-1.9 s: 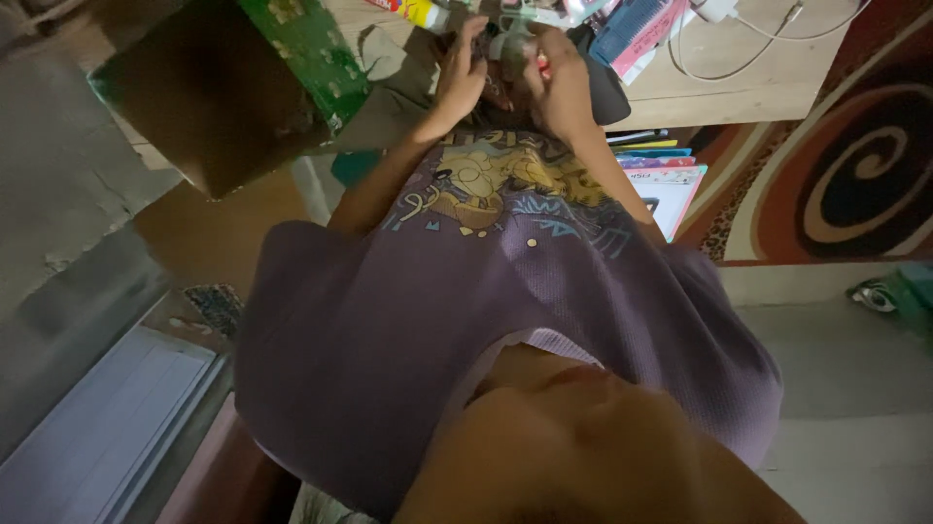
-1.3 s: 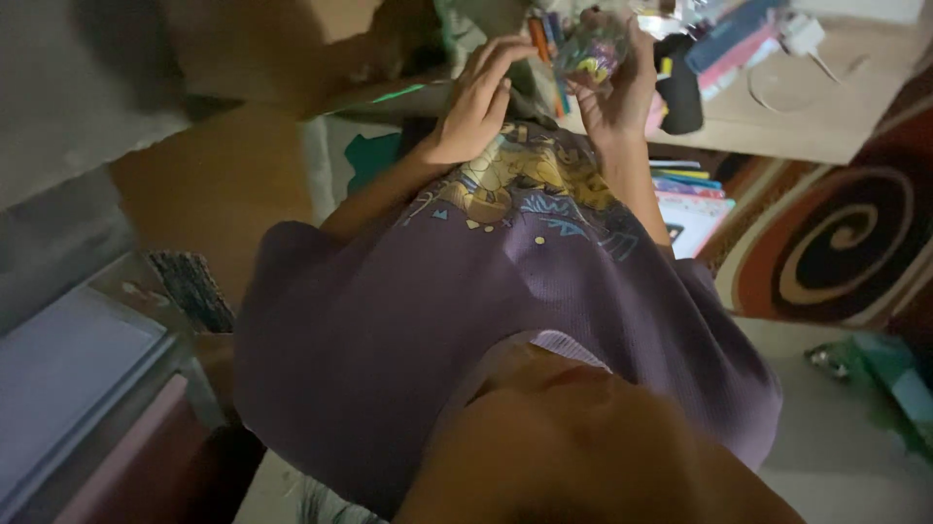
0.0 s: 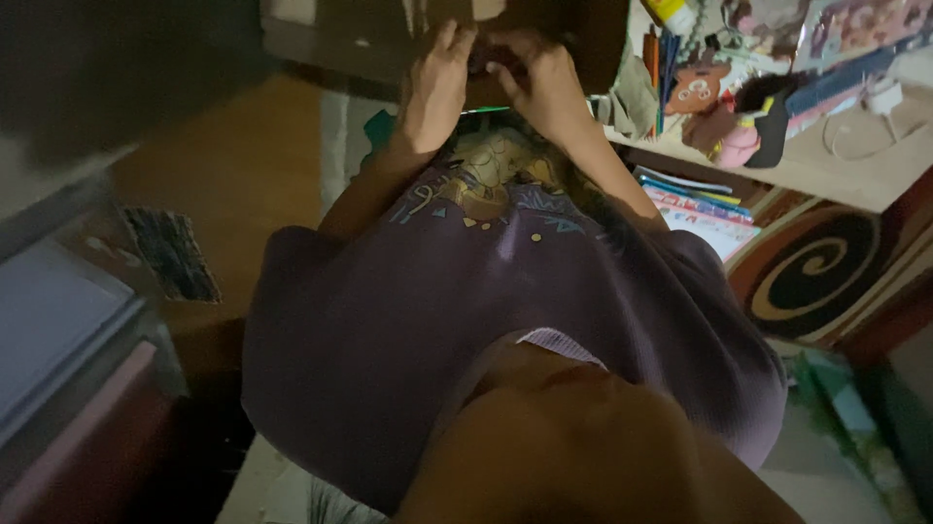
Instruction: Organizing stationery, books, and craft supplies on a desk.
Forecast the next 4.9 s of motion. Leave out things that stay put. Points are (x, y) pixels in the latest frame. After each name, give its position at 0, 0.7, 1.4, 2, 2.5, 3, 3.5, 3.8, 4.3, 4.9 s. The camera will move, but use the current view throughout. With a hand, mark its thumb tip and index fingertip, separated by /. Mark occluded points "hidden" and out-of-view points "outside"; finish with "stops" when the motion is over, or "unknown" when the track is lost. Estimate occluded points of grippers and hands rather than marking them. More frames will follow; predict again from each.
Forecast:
clear plastic bag with pink item: hidden hidden (746, 20) (746, 20) (747, 38) (754, 76) (667, 94) (642, 85) (533, 81) (478, 41)
left hand: (452, 66)/(466, 29) (641, 93)/(651, 82) (704, 57)/(731, 18) (683, 68)/(707, 2) (669, 79)/(696, 9) (697, 103)/(715, 68) (640, 144)/(662, 110) (558, 95)/(565, 78) (456, 44)/(470, 19) (455, 60)/(473, 23)
right hand: (494, 68)/(493, 37) (710, 82)/(718, 76) (729, 63)/(760, 27) (743, 67)/(751, 43) (780, 88)/(772, 70) (801, 94)/(795, 77) (689, 92)/(665, 84) (669, 83)/(657, 68) (541, 92)/(540, 46) (476, 94)/(475, 65)

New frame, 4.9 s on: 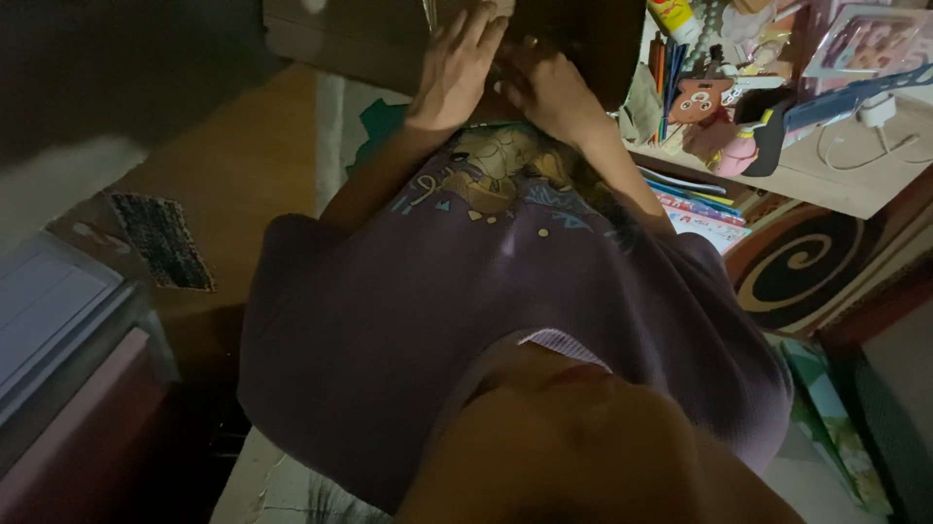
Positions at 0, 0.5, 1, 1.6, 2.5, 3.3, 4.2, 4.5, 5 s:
clear plastic bag with pink item: (509, 36) (466, 4) (533, 35) (533, 35) (533, 35) hidden hidden hidden hidden
yellow and red cream tube: (672, 15) (672, 15) (672, 15) (672, 15) (672, 15) (672, 15) (703, 40) (743, 66) (722, 50)
gray bead bracelet: (706, 32) hidden hidden hidden (736, 41) (700, 16) hidden hidden hidden
left hand: (477, 52)/(499, 15) (482, 49)/(504, 21) (614, 90)/(634, 63) (645, 95)/(667, 62) (709, 53)/(731, 14) (659, 35)/outside (673, 48)/(666, 9) (692, 53)/(677, 12) (707, 15)/outside
right hand: (502, 89)/(502, 59) (546, 81)/(548, 55) (670, 97)/(680, 87) (649, 113)/(659, 87) (771, 52)/(792, 27) (686, 42)/(716, 7) (698, 85)/(723, 51) (764, 115)/(785, 71) (775, 56)/(792, 20)

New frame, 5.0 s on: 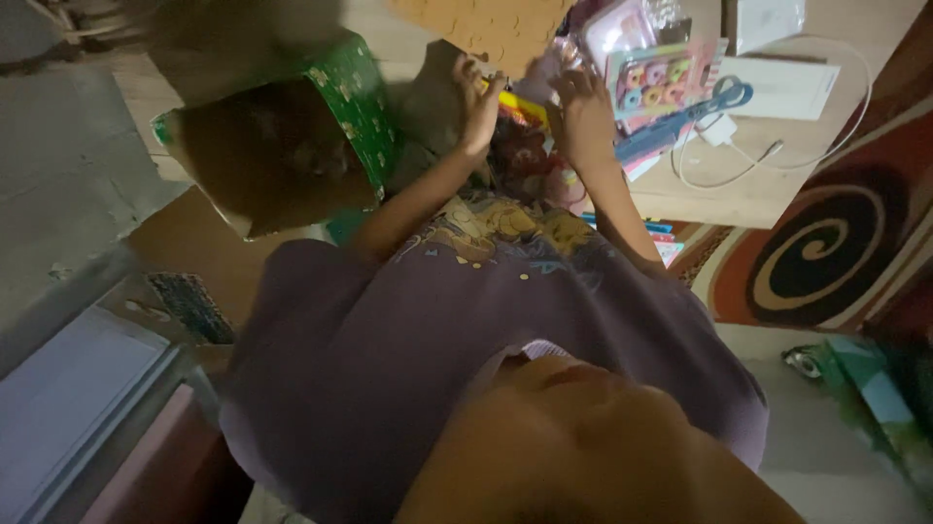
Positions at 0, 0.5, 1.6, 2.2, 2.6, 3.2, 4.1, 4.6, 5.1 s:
yellow and red cream tube: (516, 103) (549, 126) (549, 126) (549, 126) (549, 126) (549, 126) (549, 126) (549, 126) hidden
wooden alphabet tracing board: (488, 26) outside (484, 111) (471, 156) (463, 176) (466, 182) (434, 214) (404, 226) (389, 198)
wooden engraved tracing board: hidden hidden (485, 190) hidden hidden hidden hidden (443, 275) (443, 275)
gray-green cloth: (426, 131) hidden hidden hidden hidden hidden (465, 205) (446, 216) (544, 245)
left hand: (501, 72)/(467, 52) (479, 50)/(464, 62) (446, 123)/(428, 104) (459, 133)/(434, 122) (452, 130)/(427, 99) (450, 137)/(426, 105) (426, 167)/(420, 147) (409, 162)/(405, 129) (402, 139)/(395, 102)
right hand: (553, 105)/(553, 72) outside (546, 144)/(554, 130) (536, 157)/(542, 129) (525, 155)/(529, 130) (526, 139)/(541, 122) (470, 196)/(463, 182) (478, 204)/(472, 199) (596, 242)/(604, 230)

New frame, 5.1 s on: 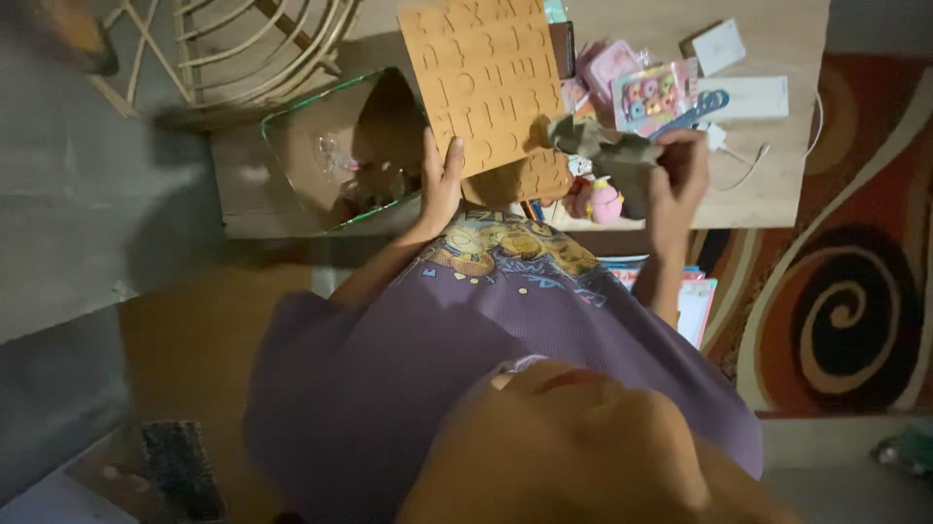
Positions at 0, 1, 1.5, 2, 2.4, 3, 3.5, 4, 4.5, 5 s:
wooden alphabet tracing board: (483, 80) (533, 95) (542, 123) (517, 130) (527, 133) (540, 140) (548, 135) (527, 124) (526, 123) (480, 113)
gray-green cloth: (609, 150) (554, 125) (533, 116) (551, 125) (531, 128) (538, 126) (492, 131) (486, 152) (631, 119) (485, 182)
left hand: (457, 140)/(449, 118) (477, 166)/(471, 139) (471, 176)/(466, 152) (459, 182)/(452, 154) (465, 185)/(464, 165) (473, 193)/(473, 175) (478, 195)/(473, 169) (450, 167)/(451, 146) (461, 151)/(450, 125) (457, 178)/(488, 132)
right hand: (651, 168)/(656, 145) (495, 154)/(528, 108) (482, 166)/(500, 101) (518, 153)/(542, 93) (514, 152)/(542, 98) (530, 147)/(554, 105) (503, 163)/(514, 117) (490, 191)/(495, 137) (599, 138)/(599, 129) (480, 203)/(478, 157)

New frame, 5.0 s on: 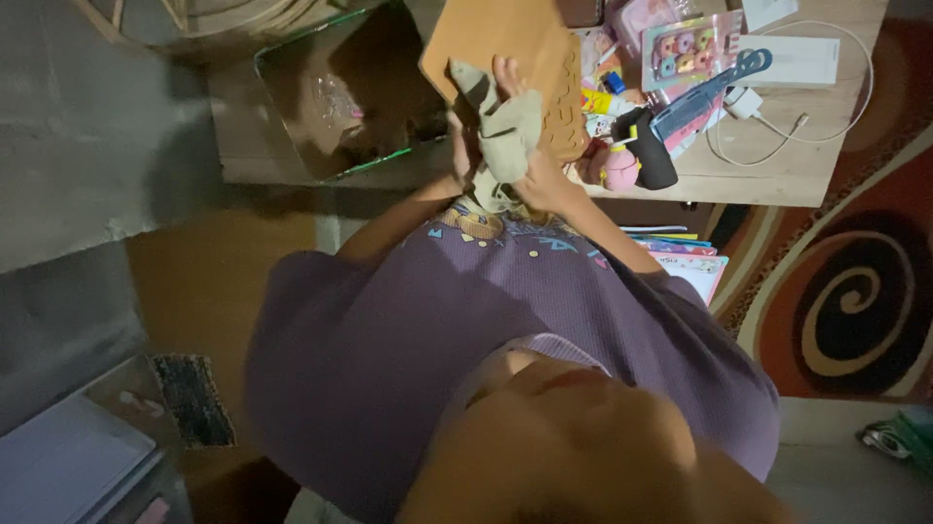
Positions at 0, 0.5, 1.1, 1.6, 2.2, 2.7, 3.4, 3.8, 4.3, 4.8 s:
wooden alphabet tracing board: (499, 51) (510, 81) (566, 89) (581, 100) (492, 73) (467, 47) (576, 106) (592, 111) (536, 105) (577, 89)
gray-green cloth: (499, 131) (603, 54) (536, 76) (522, 77) (551, 48) (576, 50) (546, 79) (548, 85) (688, 34) (527, 118)
left hand: (468, 124)/(506, 75) (450, 124)/(500, 98) (485, 140)/(487, 146) (497, 141)/(501, 152) (436, 107)/(459, 80) (401, 79)/(418, 49) (507, 146)/(501, 147) (502, 137)/(496, 143) (483, 136)/(478, 142) (500, 133)/(497, 133)
right hand: (491, 154)/(493, 102) (571, 80)/(585, 65) (529, 104)/(550, 65) (510, 118)/(521, 56) (535, 90)/(556, 21) (536, 102)/(572, 36) (531, 115)/(555, 61) (539, 112)/(573, 64) (625, 70)/(649, 44) (558, 100)/(570, 75)

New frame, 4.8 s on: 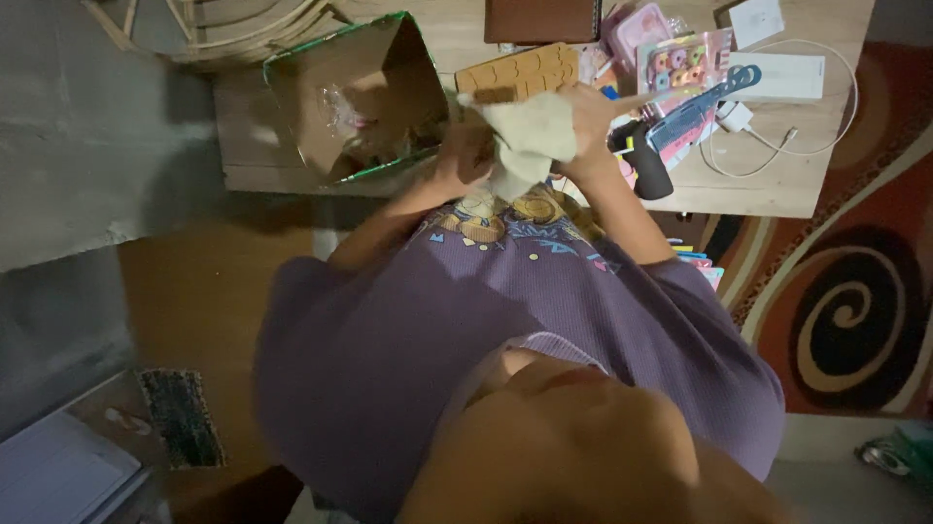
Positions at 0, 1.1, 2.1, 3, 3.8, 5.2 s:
wooden alphabet tracing board: (576, 109) (538, 128) (521, 142) (540, 125) (507, 145) (515, 149)
gray-green cloth: (528, 135) (672, 62) (571, 135) (662, 70) (538, 162) (558, 149)
left hand: (500, 150)/(497, 150) (496, 156)/(497, 142) (483, 165)/(471, 167) (477, 151)/(477, 154) (491, 171)/(492, 158) (496, 161)/(493, 151)
right hand: (558, 118)/(570, 95) (620, 95)/(638, 74) (537, 133)/(554, 119) (621, 98)/(626, 87) (534, 146)/(546, 135) (570, 133)/(581, 112)

